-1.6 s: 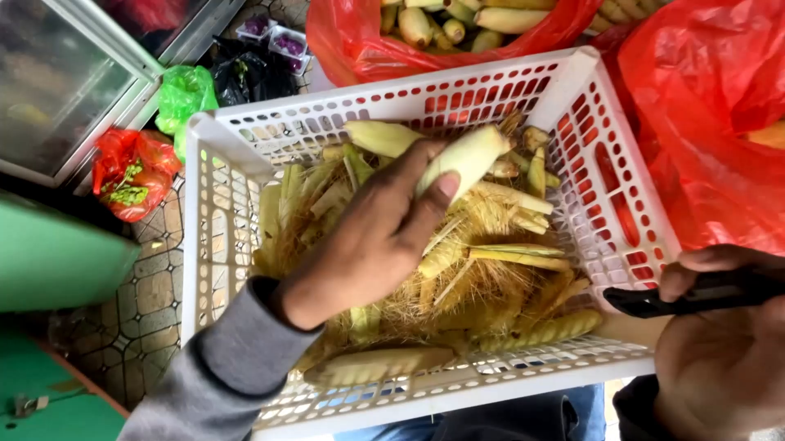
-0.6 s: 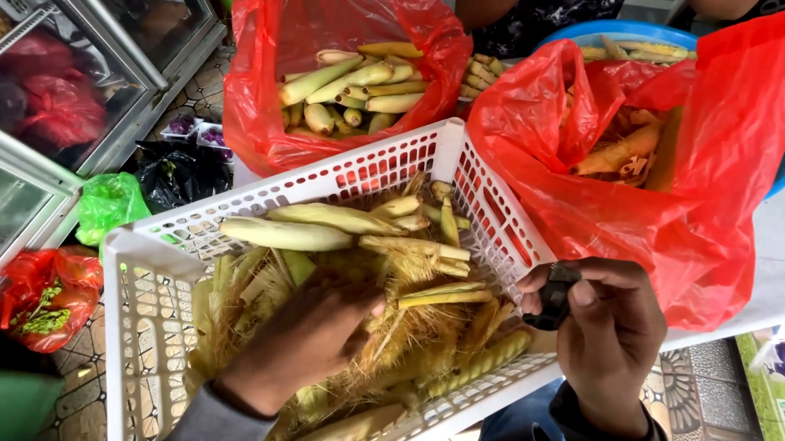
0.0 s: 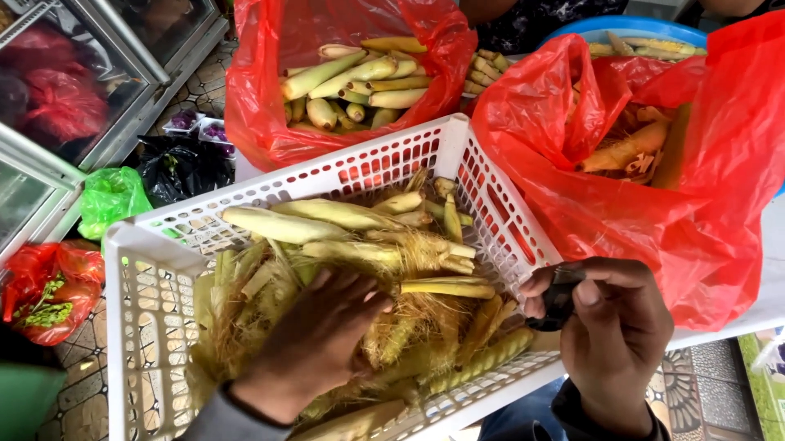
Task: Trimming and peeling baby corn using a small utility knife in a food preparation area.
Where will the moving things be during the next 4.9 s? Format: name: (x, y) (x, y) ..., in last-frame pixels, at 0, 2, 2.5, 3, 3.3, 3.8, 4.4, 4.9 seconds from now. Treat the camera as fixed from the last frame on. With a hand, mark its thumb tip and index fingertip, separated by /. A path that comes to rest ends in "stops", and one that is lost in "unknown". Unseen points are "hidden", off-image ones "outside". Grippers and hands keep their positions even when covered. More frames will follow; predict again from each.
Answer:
black utility knife: (558, 298) hidden (557, 305) (526, 328) (501, 346) (442, 387) (443, 392) (458, 391)
heap of corn husks and silk: (356, 312) (331, 322) (326, 315) (305, 328) (309, 325) (285, 352) (316, 310) (312, 319)
left hand: (366, 369)/(390, 297) (230, 364)/(286, 336) (295, 355)/(242, 360) (217, 333)/(164, 329) (251, 381)/(250, 358) (201, 418)/(222, 385) (312, 400)/(325, 391) (226, 334)/(203, 273)

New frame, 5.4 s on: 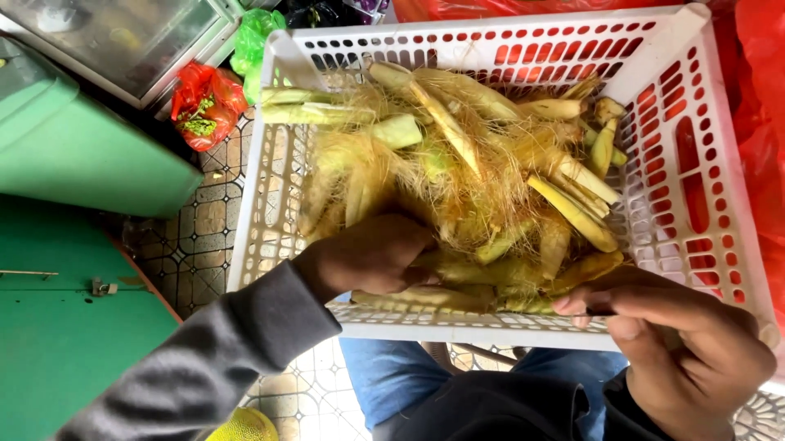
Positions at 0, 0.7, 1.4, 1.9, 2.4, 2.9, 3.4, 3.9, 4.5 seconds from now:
black utility knife: (601, 310) (602, 320) (609, 318) (695, 262) (626, 245) (635, 247) (626, 248) stops
baby corn ear with brown stem end: hidden (422, 256) (428, 244) (590, 157) (609, 186) (610, 196) (605, 204) (601, 215) (617, 206)
heap of corn husks and silk: (448, 190) (459, 184) (452, 158) stops
left hand: (435, 279)/(416, 282) (379, 236)/(406, 199) (405, 254)/(394, 254) (578, 197)/(560, 162) (598, 208)/(595, 162) (586, 228)/(590, 172) (594, 219)/(593, 185) (572, 249)/(588, 185) (609, 251)/(614, 174)
right hand: (607, 306)/(594, 286) (617, 319)/(600, 299) (624, 320)/(593, 295) (716, 270)/(733, 250) (632, 260)/(643, 237) (638, 264)/(649, 247) (626, 262)/(641, 246) (627, 267)/(645, 251) (631, 266)/(649, 253)

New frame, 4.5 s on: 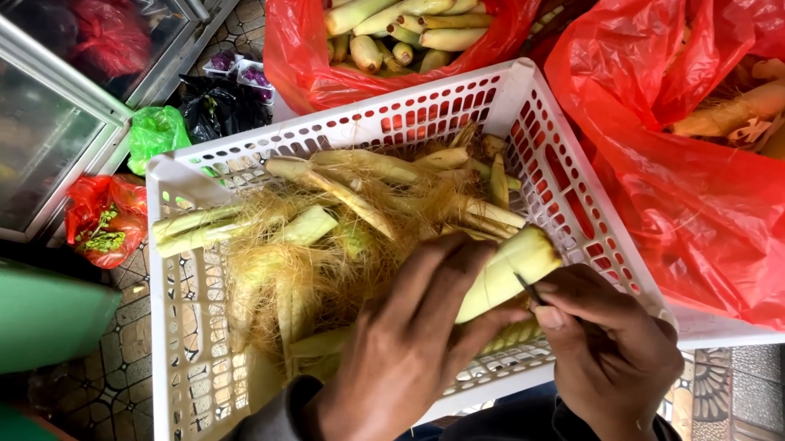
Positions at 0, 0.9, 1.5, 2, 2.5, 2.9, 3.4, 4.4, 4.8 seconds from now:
black utility knife: (534, 293) (532, 294) (540, 294) (531, 292) (555, 290) (533, 287) (553, 289) (496, 289) (416, 252)
baby corn ear with brown stem end: (503, 274) (499, 274) (497, 275) (486, 277) (482, 277) (490, 264) (445, 246) (407, 232) (177, 213)
left hand: (512, 311)/(491, 246) (520, 318)/(489, 245) (496, 307)/(489, 247) (498, 302)/(497, 238) (464, 279)/(491, 213) (494, 293)/(497, 223) (470, 272)/(457, 210) (432, 266)/(389, 192) (230, 242)/(154, 153)
right hand: (542, 303)/(552, 288) (540, 304)/(552, 291) (545, 305)/(559, 293) (536, 300)/(546, 286) (564, 305)/(565, 283) (542, 299)/(542, 279) (555, 298)/(554, 270) (475, 270)/(477, 251) (420, 272)/(415, 259)

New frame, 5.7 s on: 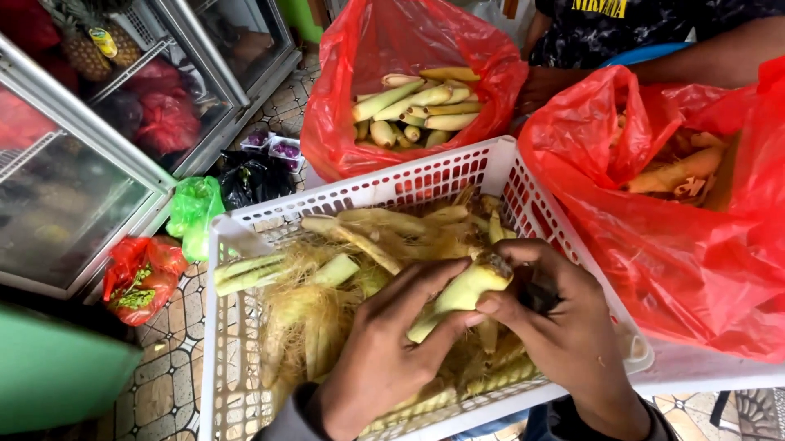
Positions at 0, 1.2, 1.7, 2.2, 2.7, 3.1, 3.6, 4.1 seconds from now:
black utility knife: (537, 294) (594, 276) (552, 287) (657, 265) (643, 266) (598, 283) (602, 283) (609, 280)
baby corn ear with brown stem end: (460, 294) (522, 270) (496, 279) (623, 227) (610, 229) (559, 242) (580, 256) (582, 260)
heap of corn husks and silk: (362, 288) (362, 288) (362, 288) (380, 311) (378, 302) stops
left hand: (471, 320)/(465, 265) (415, 268)/(410, 264) (499, 328)/(503, 279) (480, 332)/(455, 234) (465, 299)/(473, 296) (467, 291)/(471, 291) (449, 286)/(463, 284) (475, 333)/(489, 339)
right hand: (484, 297)/(501, 254) (556, 265)/(547, 214) (538, 264)/(527, 218) (711, 213)/(684, 170) (683, 217)/(668, 168) (627, 232)/(621, 209) (648, 230)/(623, 193) (652, 241)/(622, 197)

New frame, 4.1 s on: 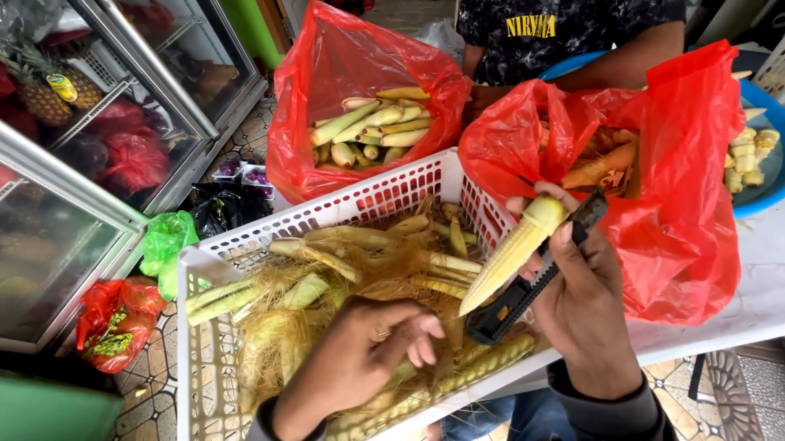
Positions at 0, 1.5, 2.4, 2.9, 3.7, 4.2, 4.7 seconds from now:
black utility knife: (535, 269) (490, 290) (520, 271) (527, 267) (529, 269) (507, 285) (504, 293)
baby corn ear with brown stem end: (512, 255) (434, 260) (438, 267) (436, 265) (422, 277) (417, 272) (401, 268)
left hand: (429, 331)/(443, 335) (418, 293)/(408, 248) (406, 300)/(411, 256) (399, 298)/(410, 255) (399, 300)/(406, 258) (403, 297)/(410, 257) (385, 294)/(390, 253)
right hand: (562, 232)/(537, 196) (499, 285)/(502, 263) (510, 238)/(502, 239) (510, 243)/(509, 238) (490, 254)/(500, 223) (473, 272)/(436, 272) (479, 285)/(441, 275)

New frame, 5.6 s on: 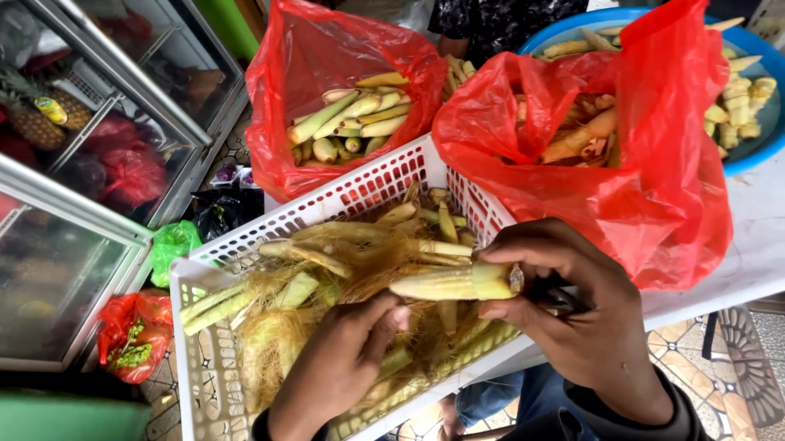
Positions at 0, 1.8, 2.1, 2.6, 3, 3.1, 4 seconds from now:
black utility knife: (558, 294) hidden (511, 290) (504, 299) (504, 303) (503, 308) (501, 314)
heap of corn husks and silk: (350, 294) (367, 303) (350, 305) (350, 324) (341, 331) (347, 343) (355, 323)
left hand: (397, 321)/(406, 316) (309, 308)/(296, 267) (347, 317)/(350, 275) (396, 320)/(408, 283) (373, 401)/(374, 380) (373, 341)/(374, 313) (362, 274)/(322, 256)
right hand: (482, 307)/(486, 259) (640, 348)/(618, 352) (534, 250)/(502, 231) (505, 251)/(489, 238) (501, 252)/(489, 241) (499, 255)/(487, 246) (486, 263)/(474, 255)

